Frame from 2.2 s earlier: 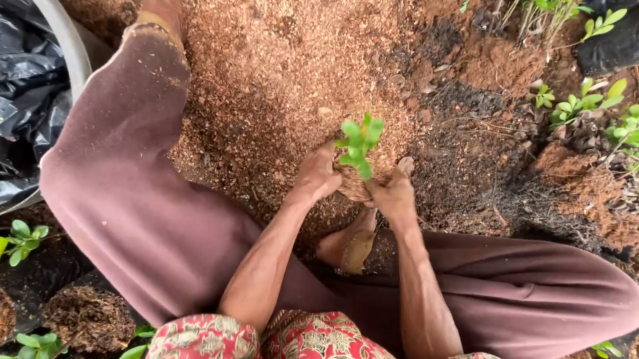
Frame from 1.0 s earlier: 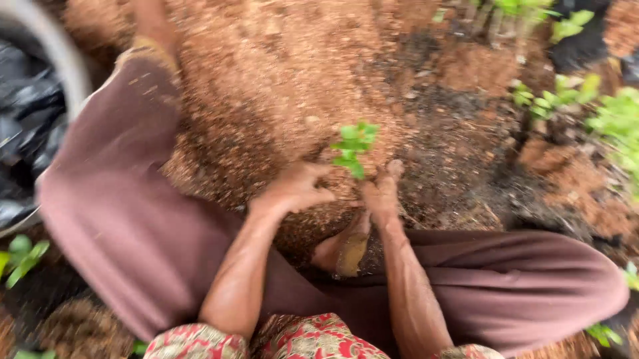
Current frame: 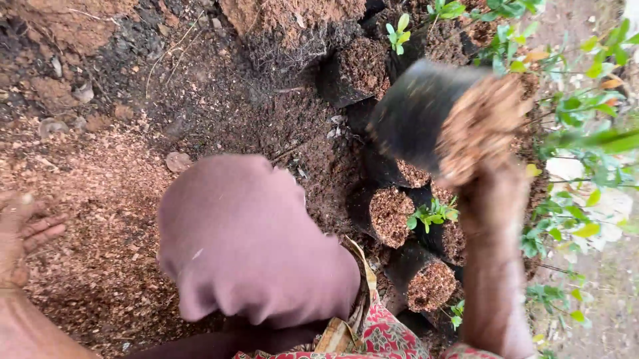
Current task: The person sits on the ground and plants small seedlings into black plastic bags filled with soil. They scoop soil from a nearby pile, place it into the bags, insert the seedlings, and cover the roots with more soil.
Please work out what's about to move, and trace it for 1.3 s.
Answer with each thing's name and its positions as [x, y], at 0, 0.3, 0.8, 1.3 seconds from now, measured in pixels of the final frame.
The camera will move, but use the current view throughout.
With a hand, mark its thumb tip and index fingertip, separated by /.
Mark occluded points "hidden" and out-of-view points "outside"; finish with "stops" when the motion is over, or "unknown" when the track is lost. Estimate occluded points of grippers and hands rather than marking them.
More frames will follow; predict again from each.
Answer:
soil-filled black bag with seedling: [454, 122] [360, 133] [334, 113] [327, 121]
left hand: [25, 198]/[18, 190] [45, 182]/[32, 173] [43, 177]/[31, 168] [48, 197]/[39, 193]
right hand: [475, 150]/[467, 137] [380, 156]/[373, 154] [351, 132]/[348, 135] [343, 138]/[342, 137]

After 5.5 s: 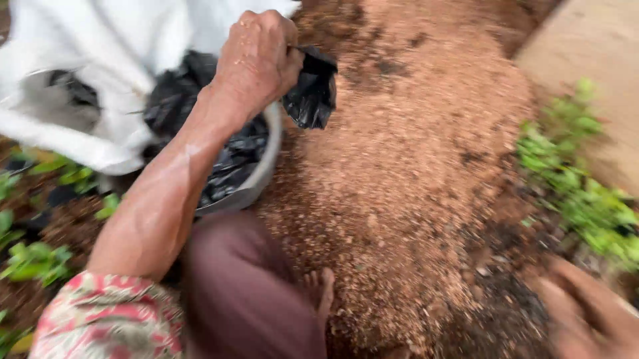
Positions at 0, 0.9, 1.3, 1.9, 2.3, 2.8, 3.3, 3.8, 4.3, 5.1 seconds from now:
black plastic planting bag: [310, 88] [476, 284] [462, 292] [466, 290] [458, 289] [482, 263] [480, 280] [446, 282] [469, 277] [420, 276]
left hand: [287, 53]/[286, 56] [469, 275]/[473, 269] [446, 285]/[447, 277] [457, 284]/[456, 275] [446, 281]/[454, 262] [448, 263]/[456, 246] [457, 273]/[466, 258] [401, 257]/[416, 250] [433, 261]/[442, 256] [387, 203]/[383, 161]
right hand: [526, 282]/[539, 254] [481, 297]/[476, 294] [471, 282]/[470, 290] [481, 284]/[469, 292] [477, 284]/[473, 286] [486, 282]/[502, 286] [478, 287]/[473, 282] [468, 304]/[471, 293] [443, 278]/[439, 269] [447, 267]/[441, 278]

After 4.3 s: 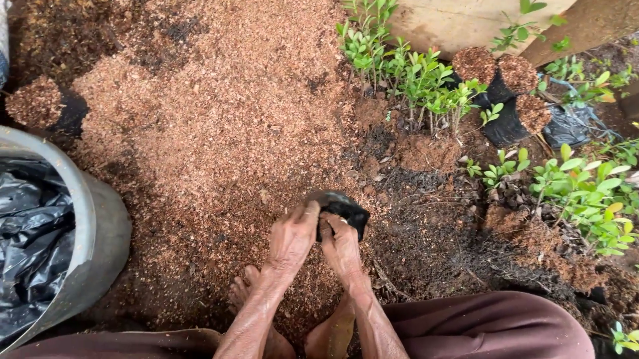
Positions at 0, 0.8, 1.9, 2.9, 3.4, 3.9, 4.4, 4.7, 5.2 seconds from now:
black plastic planting bag: [337, 214] [299, 243] [320, 226] [330, 223] [333, 231] [317, 227] [320, 224] [323, 230] [323, 230]
small green weed sprig: hidden hidden hidden hidden hidden hidden [317, 200] [326, 218] [418, 221]
left hand: [310, 215]/[314, 206] [239, 190]/[209, 150] [253, 189]/[247, 176] [332, 237]/[332, 223] [325, 202]/[329, 200] [301, 205]/[307, 204] [313, 199]/[310, 196] [323, 214]/[326, 204] [282, 209]/[255, 190]
right hand: [322, 226]/[315, 220] [317, 218]/[325, 225] [355, 204]/[345, 209] [351, 209]/[336, 209] [346, 207]/[348, 217] [332, 217]/[334, 213] [336, 218]/[329, 211] [342, 203]/[334, 198] [435, 210]/[449, 217]

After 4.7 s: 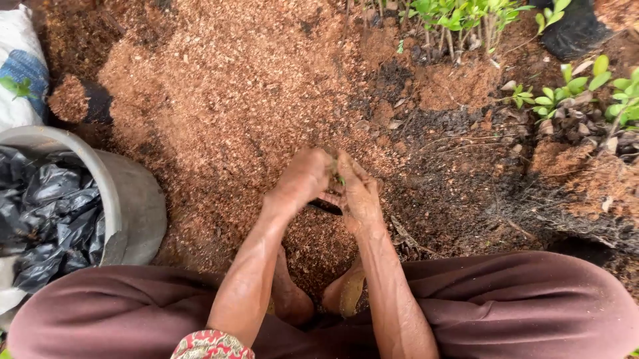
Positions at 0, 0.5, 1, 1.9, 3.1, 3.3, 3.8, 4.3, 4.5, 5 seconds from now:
black plastic planting bag: [327, 195] [327, 195] [327, 195] [345, 188] [337, 192] [334, 192] [337, 199] stops
small green weed sprig: [338, 178] [445, 171] [452, 165] stops
dark clump of soil: hidden hidden hidden hidden [330, 183] [331, 180] [349, 176] [354, 167] [356, 166] [349, 170]
left hand: [327, 175]/[332, 163] [283, 174]/[259, 158] [279, 201]/[275, 190] [332, 185]/[339, 189] [321, 189]/[327, 173] [323, 186]/[325, 174] [325, 171]/[330, 177] [342, 178]/[344, 168] [337, 176]/[340, 165] [339, 173]/[344, 167]
right hand: [342, 161]/[340, 156] [459, 156]/[481, 161] [339, 189]/[367, 172] [372, 188]/[375, 188] [361, 193]/[360, 185] [347, 193]/[351, 174] [345, 178]/[343, 176] [348, 171]/[345, 175] [346, 173]/[346, 170] [346, 172]/[344, 167]

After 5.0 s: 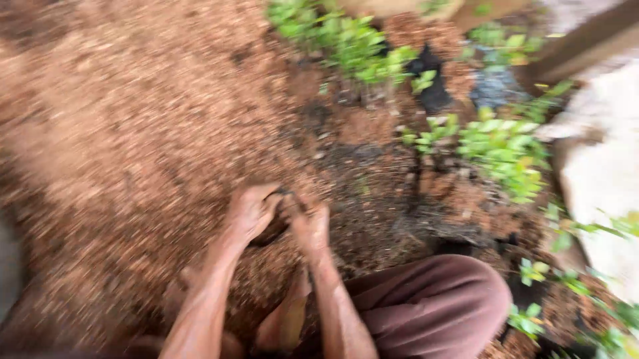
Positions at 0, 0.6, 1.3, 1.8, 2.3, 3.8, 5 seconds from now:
seedling with yellow-green leaves: hidden hidden hidden hidden hidden [69, 99] [208, 195]
dark clump of soil: [284, 194] [311, 190] [283, 179] [191, 168] stops
left hand: [282, 197]/[286, 192] [304, 208]/[307, 176] [278, 183]/[282, 171] [177, 193]/[151, 194] [201, 197]/[161, 193] [176, 179]/[167, 167] [260, 210]/[262, 204]
right hand: [291, 196]/[288, 192] [317, 194]/[311, 197] [285, 180]/[276, 172] [252, 126]/[252, 130] [273, 87]/[277, 88] [310, 196]/[302, 200] [307, 213]/[319, 205]

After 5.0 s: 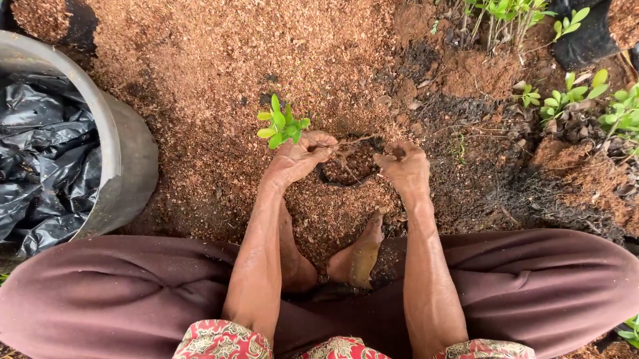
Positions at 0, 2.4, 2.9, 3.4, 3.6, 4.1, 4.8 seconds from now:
black plastic planting bag: [348, 161] [359, 167] [358, 166] [354, 153] [346, 154] [350, 167] [348, 158]
seedling with yellow-green leaves: [283, 124] [350, 133] [345, 130] [358, 161] [379, 199] [344, 155] [339, 124]
left hand: [330, 144]/[333, 140] [324, 141]/[322, 133] [346, 148]/[345, 140] [361, 150]/[361, 154] [354, 176]/[354, 174] [344, 163]/[341, 159] [339, 148]/[340, 138]
right hand: [377, 157]/[391, 150] [378, 172]/[383, 160] [370, 172]/[384, 153] [363, 179]/[373, 165] [372, 168]/[375, 164] [358, 141]/[353, 134] [380, 171]/[388, 157]

